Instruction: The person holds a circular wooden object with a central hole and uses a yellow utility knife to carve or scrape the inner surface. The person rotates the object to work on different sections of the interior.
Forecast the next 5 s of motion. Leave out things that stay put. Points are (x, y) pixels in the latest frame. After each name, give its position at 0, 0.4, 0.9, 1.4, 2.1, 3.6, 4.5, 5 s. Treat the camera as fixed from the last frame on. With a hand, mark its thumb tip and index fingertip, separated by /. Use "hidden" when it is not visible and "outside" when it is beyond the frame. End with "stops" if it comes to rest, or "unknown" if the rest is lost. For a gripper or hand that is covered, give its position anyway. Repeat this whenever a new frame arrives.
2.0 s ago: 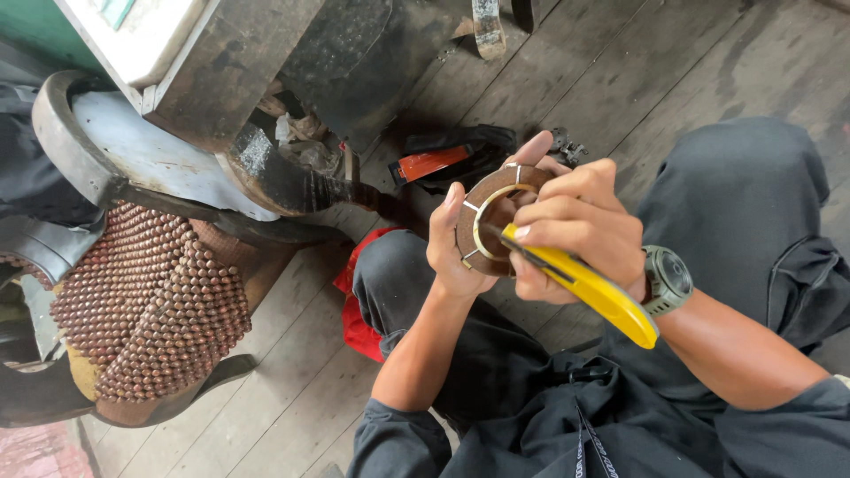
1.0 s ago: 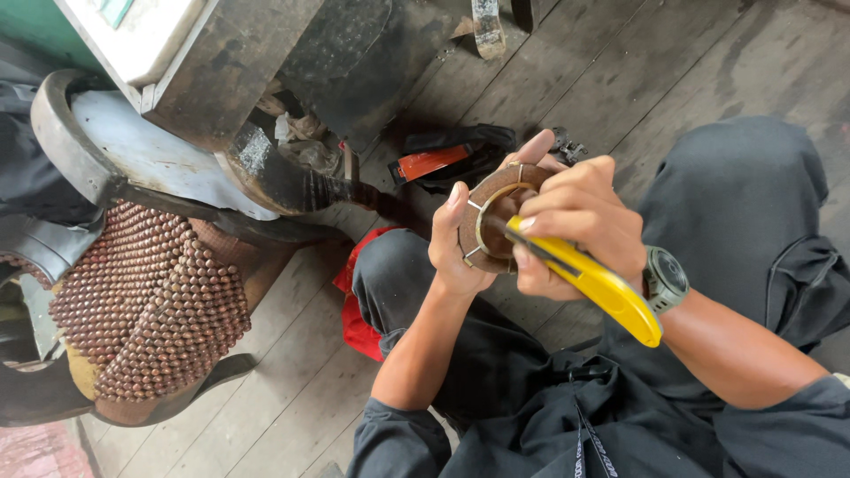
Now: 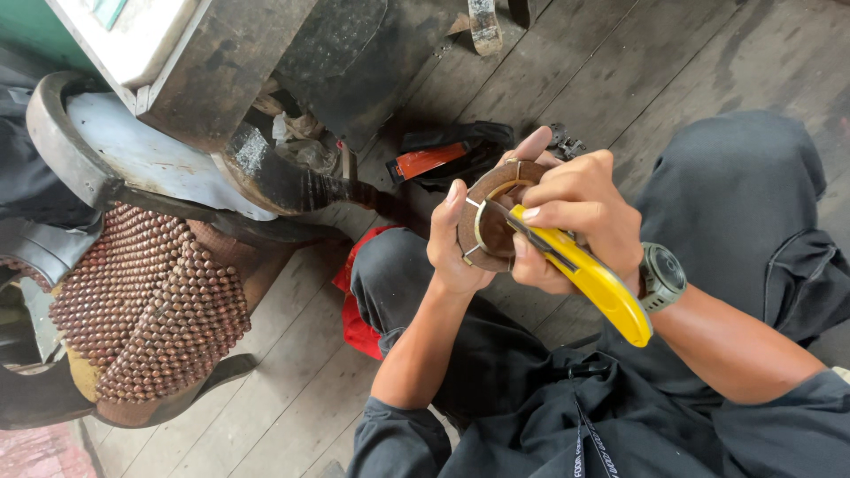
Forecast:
brown wooden ring with white stripes: (510, 216) (508, 215) (508, 214) (509, 213) (506, 211) (494, 204) (498, 207) (500, 208)
yellow utility knife: (584, 272) (577, 278) (578, 276) (579, 273) (577, 276) (599, 240) (584, 257) (581, 262)
left hand: (457, 182)/(543, 138) (454, 180)/(542, 138) (453, 179)/(539, 140) (455, 176)/(539, 138) (452, 174)/(540, 139) (446, 171)/(527, 138) stops
right hand: (518, 237)/(537, 218) (508, 244)/(522, 227) (511, 244)/(523, 224) (511, 235)/(524, 220) (503, 242)/(509, 230) (519, 220)/(538, 195) (524, 234)/(530, 182) (508, 224)/(531, 175)

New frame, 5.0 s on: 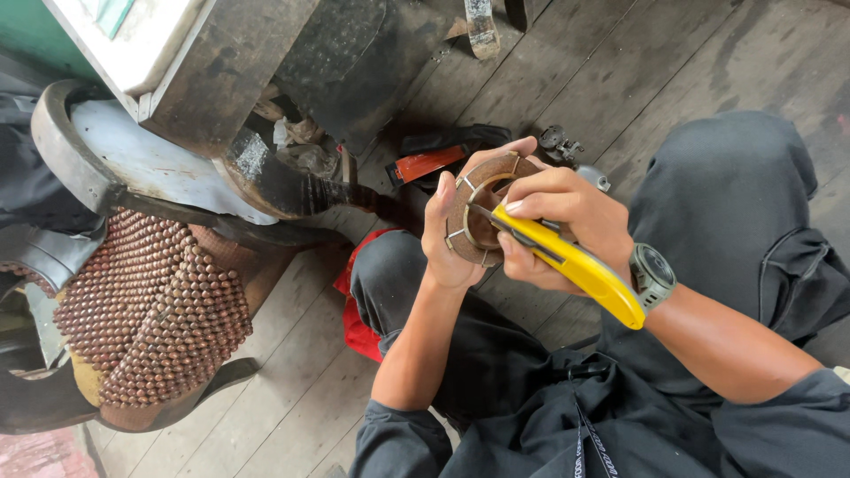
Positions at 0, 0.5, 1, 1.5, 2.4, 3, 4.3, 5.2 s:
yellow utility knife: (574, 263) (571, 266) (568, 266) (568, 266) (570, 267) (565, 278) stops
left hand: (438, 177)/(519, 137) (441, 175)/(523, 136) (443, 180)/(521, 142) (439, 179)/(520, 140) (440, 180)/(520, 143) (441, 185)/(532, 141) (469, 174)/(531, 143) (464, 183)/(537, 154)
right hand: (503, 226)/(523, 178) (496, 242)/(511, 205) (493, 239)/(508, 211) (493, 242)/(506, 209) (503, 238)/(514, 210) (489, 247)/(504, 223) (496, 242)/(511, 221) (497, 254)/(499, 216)

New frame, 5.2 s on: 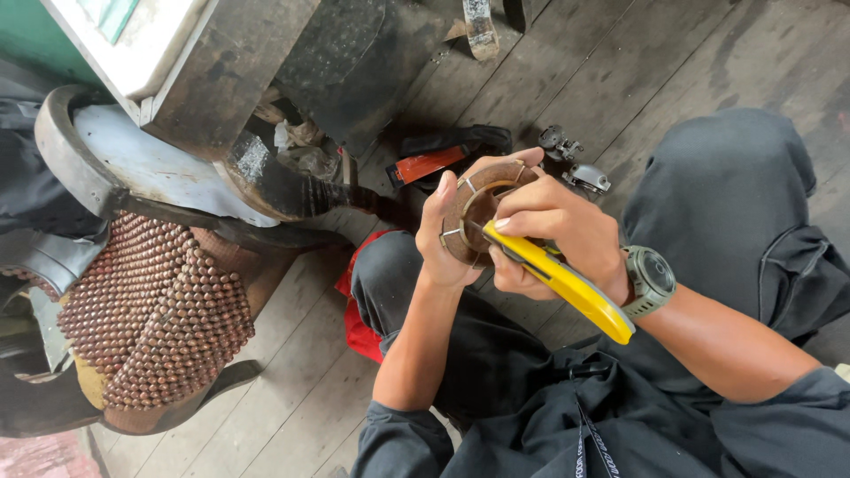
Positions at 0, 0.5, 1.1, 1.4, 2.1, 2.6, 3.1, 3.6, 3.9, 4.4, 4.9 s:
brown wooden ring with white stripes: (491, 214) (490, 215) (494, 215) (493, 214) (495, 214) (492, 214) (493, 214) (493, 213) (496, 213) (505, 210) (509, 206)
yellow utility knife: (562, 278) (564, 275) (572, 268) (568, 271) (570, 272) (566, 273) (567, 274) (567, 272) (570, 270) (580, 270) (585, 266)
left hand: (462, 184)/(534, 154) (477, 191)/(531, 149) (481, 191)/(528, 146) (484, 189)/(528, 143) (463, 179)/(528, 144) (480, 181)/(529, 139) (444, 177)/(525, 147) (456, 178)/(527, 143) (444, 181)/(527, 143) (441, 197)/(521, 138) (447, 206)/(516, 134)
right hand: (496, 254)/(497, 216) (487, 254)/(499, 224) (495, 253)/(501, 216) (492, 244)/(505, 221) (495, 240)/(507, 221) (496, 244)/(506, 225) (493, 244)/(504, 224) (495, 236)/(505, 220) (499, 230)/(508, 215) (509, 231)/(522, 215) (517, 228)/(531, 212)

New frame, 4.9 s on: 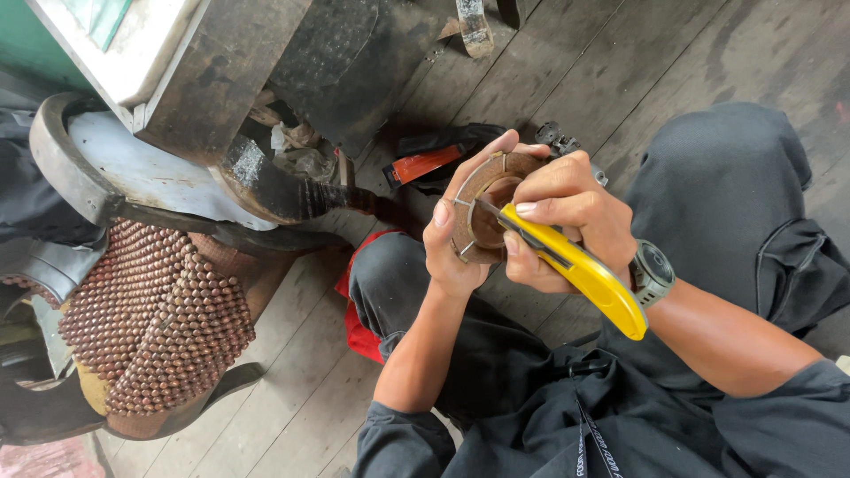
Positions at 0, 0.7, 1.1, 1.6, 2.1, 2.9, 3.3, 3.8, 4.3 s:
yellow utility knife: (578, 267) (581, 261) (577, 268) (574, 269) (617, 233) (572, 274) (549, 287) stops
left hand: (439, 208)/(507, 134) (444, 209)/(502, 137) (437, 213)/(496, 141) (438, 213)/(498, 141) (429, 208)/(493, 130) (419, 208)/(502, 134) (422, 207)/(510, 137) stops
right hand: (509, 229)/(523, 213) (509, 220)/(523, 204) (508, 229)/(522, 215) (502, 228)/(518, 217) (564, 194)/(597, 173) (517, 244)/(536, 228) (492, 269)/(497, 241) (497, 265)/(494, 238) (511, 249)/(502, 225)

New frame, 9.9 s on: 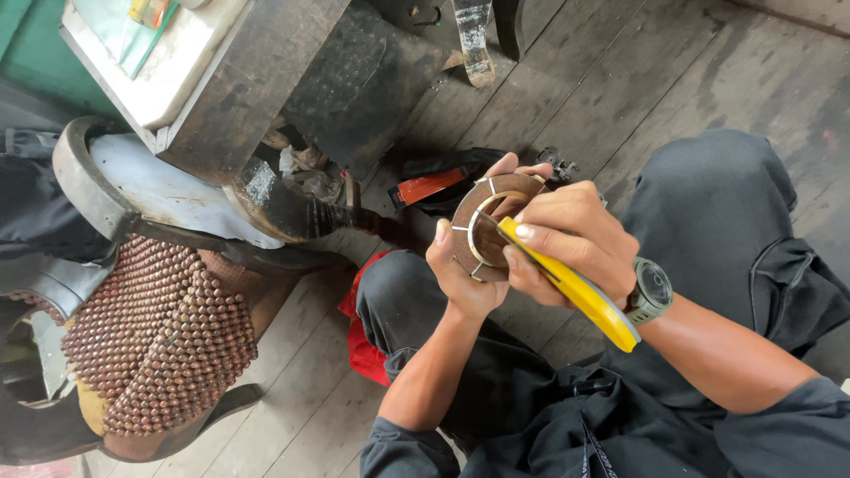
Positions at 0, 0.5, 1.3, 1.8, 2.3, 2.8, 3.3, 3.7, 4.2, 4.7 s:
left hand: (439, 224)/(514, 161) (438, 225)/(513, 162) (441, 224)/(513, 159) (444, 226)/(517, 162) (443, 225)/(516, 162) (451, 223)/(517, 157) (452, 227)/(514, 154) (462, 222)/(514, 153) (471, 229)/(516, 157) (454, 230)/(515, 160)

